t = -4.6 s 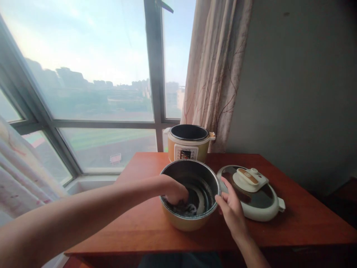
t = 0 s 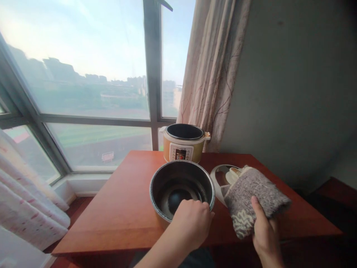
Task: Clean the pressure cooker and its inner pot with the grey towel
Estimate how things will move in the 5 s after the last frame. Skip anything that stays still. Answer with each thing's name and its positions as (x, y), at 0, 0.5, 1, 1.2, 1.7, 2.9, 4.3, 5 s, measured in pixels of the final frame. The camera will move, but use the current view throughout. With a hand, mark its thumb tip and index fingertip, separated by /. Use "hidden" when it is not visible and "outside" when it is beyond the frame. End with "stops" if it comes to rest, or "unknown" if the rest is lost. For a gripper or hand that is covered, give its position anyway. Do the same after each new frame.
gold inner pot with dark interior: (181, 194) (171, 197) (168, 184) (167, 185) (169, 183) (169, 183) (166, 191) (167, 188)
grey towel: (254, 199) (215, 204) (204, 197) (201, 197) (189, 196) (170, 161) (167, 161) (166, 162)
left hand: (212, 214)/(205, 219) (196, 223)/(193, 232) (178, 218)/(185, 209) (178, 221)/(183, 211) (176, 216)/(181, 205) (167, 212)/(172, 215) (153, 195)/(163, 199) (151, 213)/(156, 222)
right hand: (253, 197)/(254, 195) (209, 206)/(206, 200) (198, 207)/(200, 191) (195, 208)/(195, 193) (183, 218)/(193, 192) (164, 174)/(161, 153) (151, 156)/(154, 155) (157, 166)/(156, 151)

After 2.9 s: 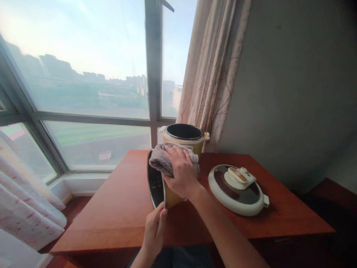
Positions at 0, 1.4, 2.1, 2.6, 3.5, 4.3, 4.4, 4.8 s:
gold inner pot with dark interior: (169, 182) (166, 190) (167, 187) (165, 180) (163, 188) (163, 182) (163, 180) (162, 176)
grey towel: (170, 160) (167, 160) (167, 161) (173, 192) (167, 167) (167, 176) (166, 183) (167, 203)
left hand: (167, 211)/(172, 214) (153, 194)/(164, 198) (151, 211)/(156, 220) (158, 211)/(162, 218) (156, 203)/(165, 197) (155, 217)/(163, 221) (153, 216)/(159, 225) (152, 207)/(157, 216)
right hand: (165, 173)/(161, 152) (152, 155)/(155, 154) (158, 165)/(156, 150) (164, 219)/(168, 188) (152, 163)/(155, 154) (156, 192)/(158, 165) (156, 205)/(160, 174) (159, 230)/(161, 202)

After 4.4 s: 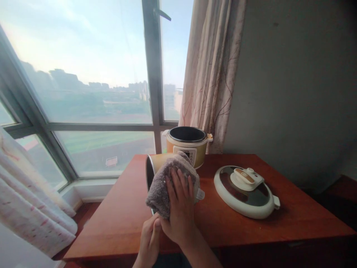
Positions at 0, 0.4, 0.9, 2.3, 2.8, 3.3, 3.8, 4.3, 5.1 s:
grey towel: (172, 186) (173, 206) (172, 182) (170, 170) (174, 199) (175, 182) (169, 164) (170, 167) (171, 208)
left hand: (161, 220)/(166, 229) (159, 211)/(165, 220) (157, 203)/(159, 222) (158, 207)/(161, 223) (156, 191)/(166, 196) (157, 183)/(165, 179) (155, 205)/(160, 207) (156, 216)/(164, 222) (153, 191)/(162, 193)
right hand: (163, 209)/(165, 178) (167, 234)/(168, 206) (163, 199)/(162, 172) (160, 182)/(163, 158) (164, 224)/(168, 194) (160, 197)/(164, 168) (153, 157)/(159, 154) (156, 171)/(162, 152) (160, 232)/(165, 205)

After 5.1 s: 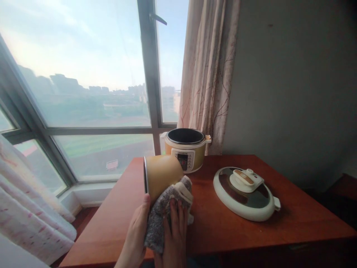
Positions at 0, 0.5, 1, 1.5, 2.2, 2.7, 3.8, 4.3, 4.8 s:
gold inner pot with dark interior: (165, 183) (164, 194) (160, 188) (161, 182) (164, 194) (163, 191) (162, 188) (157, 202) (158, 201)
grey towel: (168, 212) (167, 174) (165, 165) (166, 192) (168, 169) (164, 164) (186, 207) (194, 197) (183, 180)
left hand: (150, 195)/(160, 197) (150, 195)/(163, 196) (159, 220)/(159, 232) (147, 199)/(154, 207) (157, 190)/(169, 189) (155, 218)/(157, 229) (155, 199)/(166, 198) (124, 217)/(137, 205) (128, 217)/(141, 206)
right hand: (158, 238)/(163, 209) (154, 176)/(158, 158) (153, 167)/(155, 152) (159, 216)/(158, 189) (157, 167)/(157, 158) (151, 165)/(152, 155) (174, 221)/(189, 202) (192, 182)/(182, 183) (181, 179)/(178, 164)

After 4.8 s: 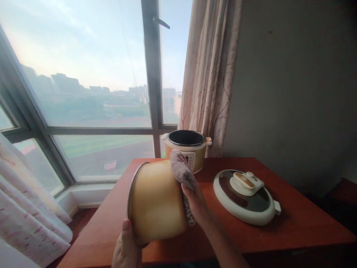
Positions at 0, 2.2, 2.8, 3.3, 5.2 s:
gold inner pot with dark interior: (158, 203) (156, 201) (153, 207) hidden (151, 185)
grey towel: (184, 182) (154, 188) (187, 190) (173, 206) (197, 214)
left hand: (128, 219)/(140, 208) (130, 207)/(133, 197) (127, 216)/(129, 204) unknown
right hand: (182, 181)/(179, 166) (137, 218)/(133, 187) (182, 180)/(180, 166) (163, 230)/(167, 193) (202, 201)/(199, 196)

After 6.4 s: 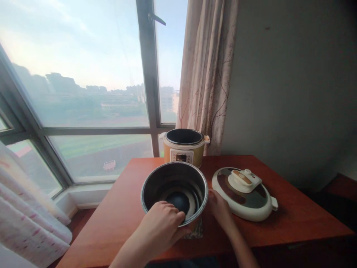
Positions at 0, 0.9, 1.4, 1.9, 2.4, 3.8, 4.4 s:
gold inner pot with dark interior: (175, 197) (177, 202) (180, 207) (178, 205) (183, 125) (183, 136) (183, 141)
left hand: (191, 234)/(178, 231) (153, 190)/(156, 179) (151, 196)/(150, 185) (151, 190)/(144, 206) (157, 123)/(153, 131) (164, 136)/(165, 135) (164, 141)/(165, 141)
right hand: (208, 195)/(205, 191) (207, 187)/(206, 177) (210, 188)/(208, 181) (207, 189)/(205, 183) (212, 123)/(212, 117) (201, 135)/(202, 134) (202, 142)/(201, 141)

